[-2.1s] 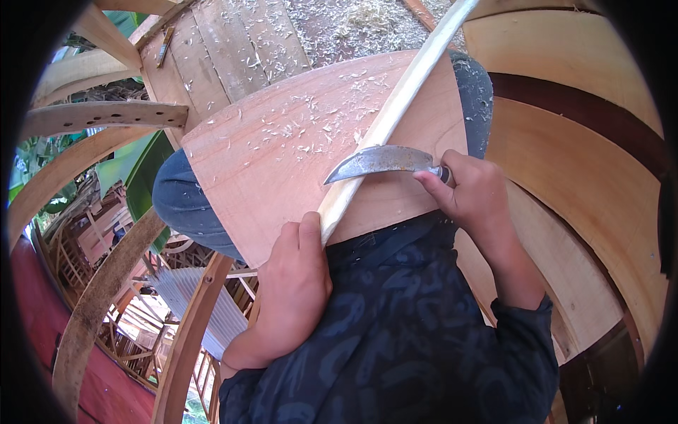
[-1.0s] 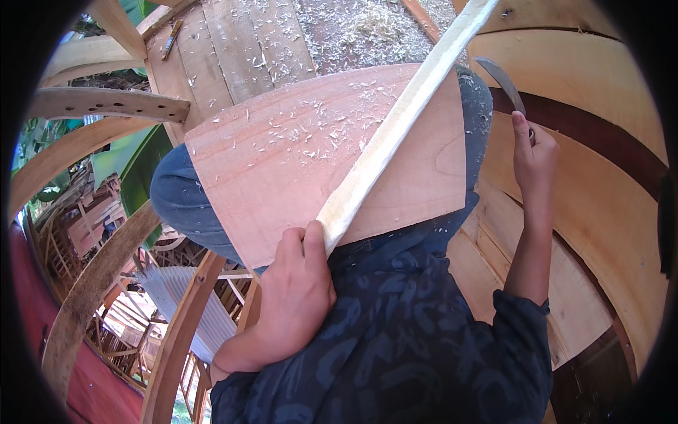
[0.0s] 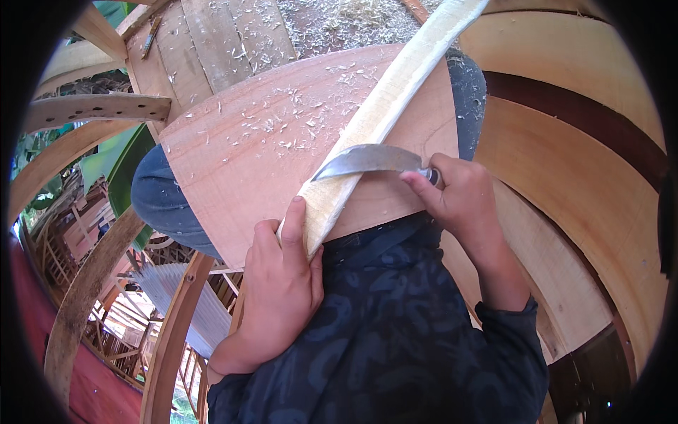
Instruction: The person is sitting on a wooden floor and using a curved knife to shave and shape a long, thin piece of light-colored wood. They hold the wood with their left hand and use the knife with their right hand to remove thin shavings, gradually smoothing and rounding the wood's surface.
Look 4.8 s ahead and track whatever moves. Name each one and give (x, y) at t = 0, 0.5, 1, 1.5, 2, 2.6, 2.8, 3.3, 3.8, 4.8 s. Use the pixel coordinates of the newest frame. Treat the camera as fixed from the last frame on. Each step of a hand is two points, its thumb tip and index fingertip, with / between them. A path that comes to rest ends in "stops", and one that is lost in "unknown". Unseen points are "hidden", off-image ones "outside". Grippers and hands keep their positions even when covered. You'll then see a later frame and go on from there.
long pale wooden stick: (371, 125) (369, 125) (368, 134) (371, 133) (368, 130) (368, 132) (364, 132) (367, 131) (365, 131) (366, 145)
curved knife: (386, 158) (398, 149) (490, 79) (472, 83) (409, 138) (387, 158) (446, 92) (403, 139) (395, 142) (492, 69)
left hand: (313, 252)/(298, 197) (315, 251)/(296, 197) (314, 258)/(296, 206) (325, 256)/(300, 203) (325, 254)/(304, 200) (320, 253)/(288, 202) (320, 254)/(289, 207) (329, 260)/(296, 210) (321, 271)/(293, 221) (324, 286)/(299, 238)
right hand: (399, 176)/(436, 183) (412, 167)/(448, 176) (484, 103)/(500, 135) (472, 114)/(494, 143) (418, 156)/(457, 164) (406, 172)/(445, 178) (452, 114)/(478, 141) (414, 155)/(452, 162) (413, 158)/(453, 168) (492, 89)/(511, 126)

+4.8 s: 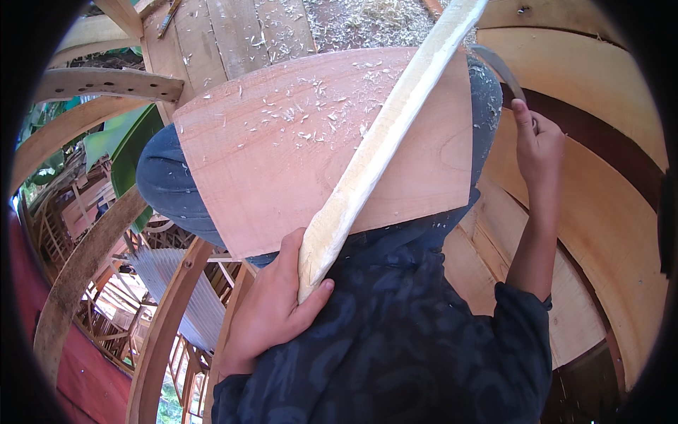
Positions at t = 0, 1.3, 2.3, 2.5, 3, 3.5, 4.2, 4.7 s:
long pale wooden stick: (379, 144) (362, 164) (365, 155) (362, 151) (351, 155) (322, 148) (426, 101) (426, 101)
curved knife: (509, 79) (392, 131) (502, 36) (410, 97) (501, 37) (335, 138) hidden hidden
left hand: (327, 283)/(305, 233) (299, 306)/(320, 267) (280, 300)/(318, 273) (272, 300)/(310, 276) (253, 301)/(290, 283) (250, 280)/(260, 265) (449, 338)/(515, 213) (454, 328)/(519, 230)
right hand: (507, 100)/(521, 138) (412, 144)/(450, 152) (501, 53)/(522, 98) (431, 103)/(474, 126) (501, 50)/(515, 99) (374, 152)/(408, 151) (376, 286)/(390, 268) (395, 277)/(424, 283)

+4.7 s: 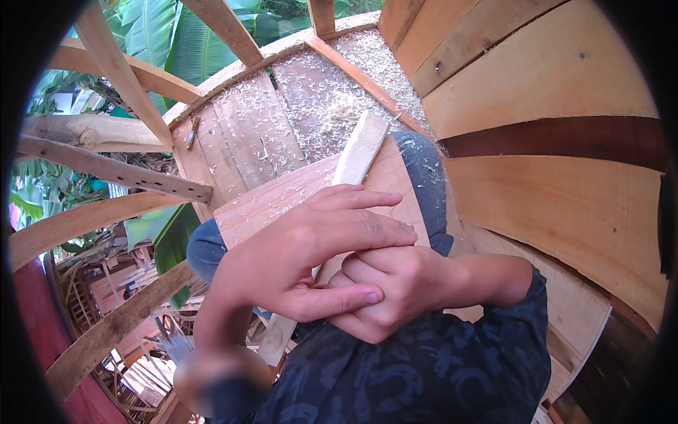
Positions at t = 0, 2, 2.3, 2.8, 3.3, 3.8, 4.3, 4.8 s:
long pale wooden stick: (347, 176) (338, 220) (340, 228) (342, 223) (345, 219) (350, 219) (313, 211) (324, 221)
curved knife: hidden (383, 166) (361, 203) (358, 217) (389, 172) (387, 156) (352, 204) (369, 151)
left hand: (367, 298)/(403, 237) (319, 285)/(296, 283) (321, 284)/(303, 283) (325, 281)/(311, 284) (327, 279)/(315, 282) (332, 278)/(321, 279) (309, 286)/(293, 273) (322, 287)/(295, 271)
right hand: (348, 288)/(366, 289) (389, 181)/(421, 193) (373, 210)/(409, 211) (371, 218)/(409, 217) (398, 183)/(433, 193) (401, 158)/(436, 169) (363, 215)/(402, 212) (380, 165)/(417, 171)

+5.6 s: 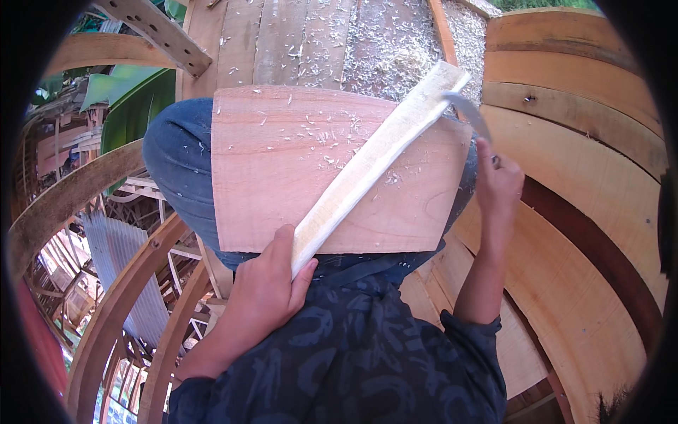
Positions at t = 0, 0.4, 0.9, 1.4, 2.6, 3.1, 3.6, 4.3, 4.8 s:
long pale wooden stick: (353, 182) (355, 189) (356, 193) (356, 186) (344, 195) (344, 196) (356, 211) (346, 204) (331, 203)
curved knife: (474, 117) (411, 150) (414, 165) (437, 143) (447, 131) (423, 148) (385, 183) (400, 172) (463, 144)
left hand: (309, 261)/(292, 231) (313, 266)/(292, 231) (312, 269)/(293, 233) (312, 266)/(293, 229) (299, 278)/(274, 244) (298, 278)/(275, 246) (295, 293)/(293, 282) (285, 285)/(289, 288) (274, 295)/(267, 277)
right hand: (467, 146)/(479, 176) (421, 168)/(447, 188) (424, 180)/(454, 200) (446, 155)/(471, 181) (449, 164)/(470, 191) (442, 166)/(463, 191) (392, 200)/(431, 208) (426, 177)/(455, 198) (442, 169)/(452, 192)

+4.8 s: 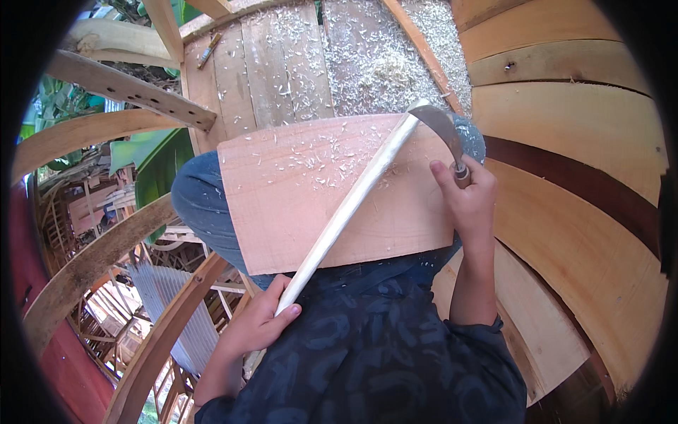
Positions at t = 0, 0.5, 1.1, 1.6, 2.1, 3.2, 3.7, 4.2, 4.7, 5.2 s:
long pale wooden stick: (341, 218) (339, 136) (377, 103) (375, 133) (371, 175) (366, 186) (364, 183) (349, 180) (352, 183) (356, 185)
curved knife: (447, 132) (415, 105) (438, 79) (385, 129) (387, 163) (427, 142) (401, 148) (398, 157) (382, 151) (383, 161)
left hand: (301, 308)/(296, 293) (336, 207)/(317, 166) (347, 255)/(364, 210) (342, 248)/(352, 215) (327, 273)/(346, 252) (318, 289)/(339, 269) (318, 284)/(343, 267) (312, 289)/(330, 271) stops
right hand: (432, 163)/(451, 182) (381, 146)/(392, 157) (380, 112)/(397, 128) (402, 139)/(432, 161) (399, 172)/(433, 195) (431, 156)/(462, 186) (405, 160)/(448, 182) (404, 175)/(436, 189) (392, 164)/(427, 175) (396, 171)/(434, 182)

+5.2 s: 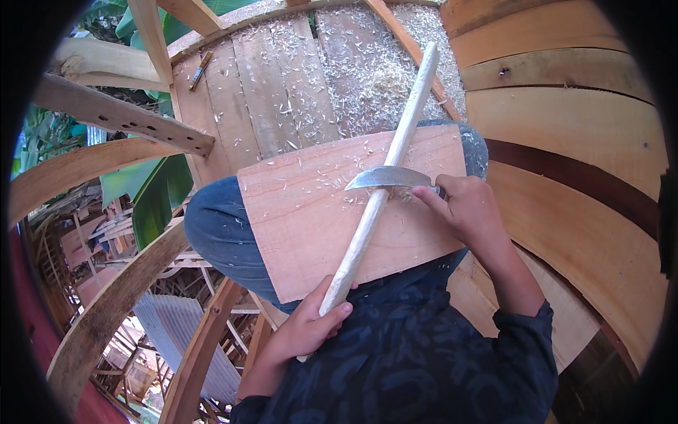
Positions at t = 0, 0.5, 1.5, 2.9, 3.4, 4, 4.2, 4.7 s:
long pale wooden stick: (376, 201) (383, 204) (370, 212) (367, 211) (368, 213) (371, 213) (370, 206) (373, 203)
curved knife: (400, 176) (420, 159) (391, 185) (417, 189) (405, 195) (425, 180) (389, 224) (429, 167)
left hand: (351, 305)/(355, 285) (350, 307)/(350, 285) (334, 311)/(319, 288) (316, 313)/(298, 275) (314, 314)/(299, 277) (331, 306)/(310, 275) (337, 297)/(313, 261) (352, 294)/(331, 262)
right hand: (417, 186)/(448, 191) (438, 167)/(464, 182) (409, 192)/(439, 197) (424, 202)/(455, 206) (426, 199)/(454, 203) (434, 196)/(454, 205) (398, 238)/(423, 239) (432, 194)/(457, 203)

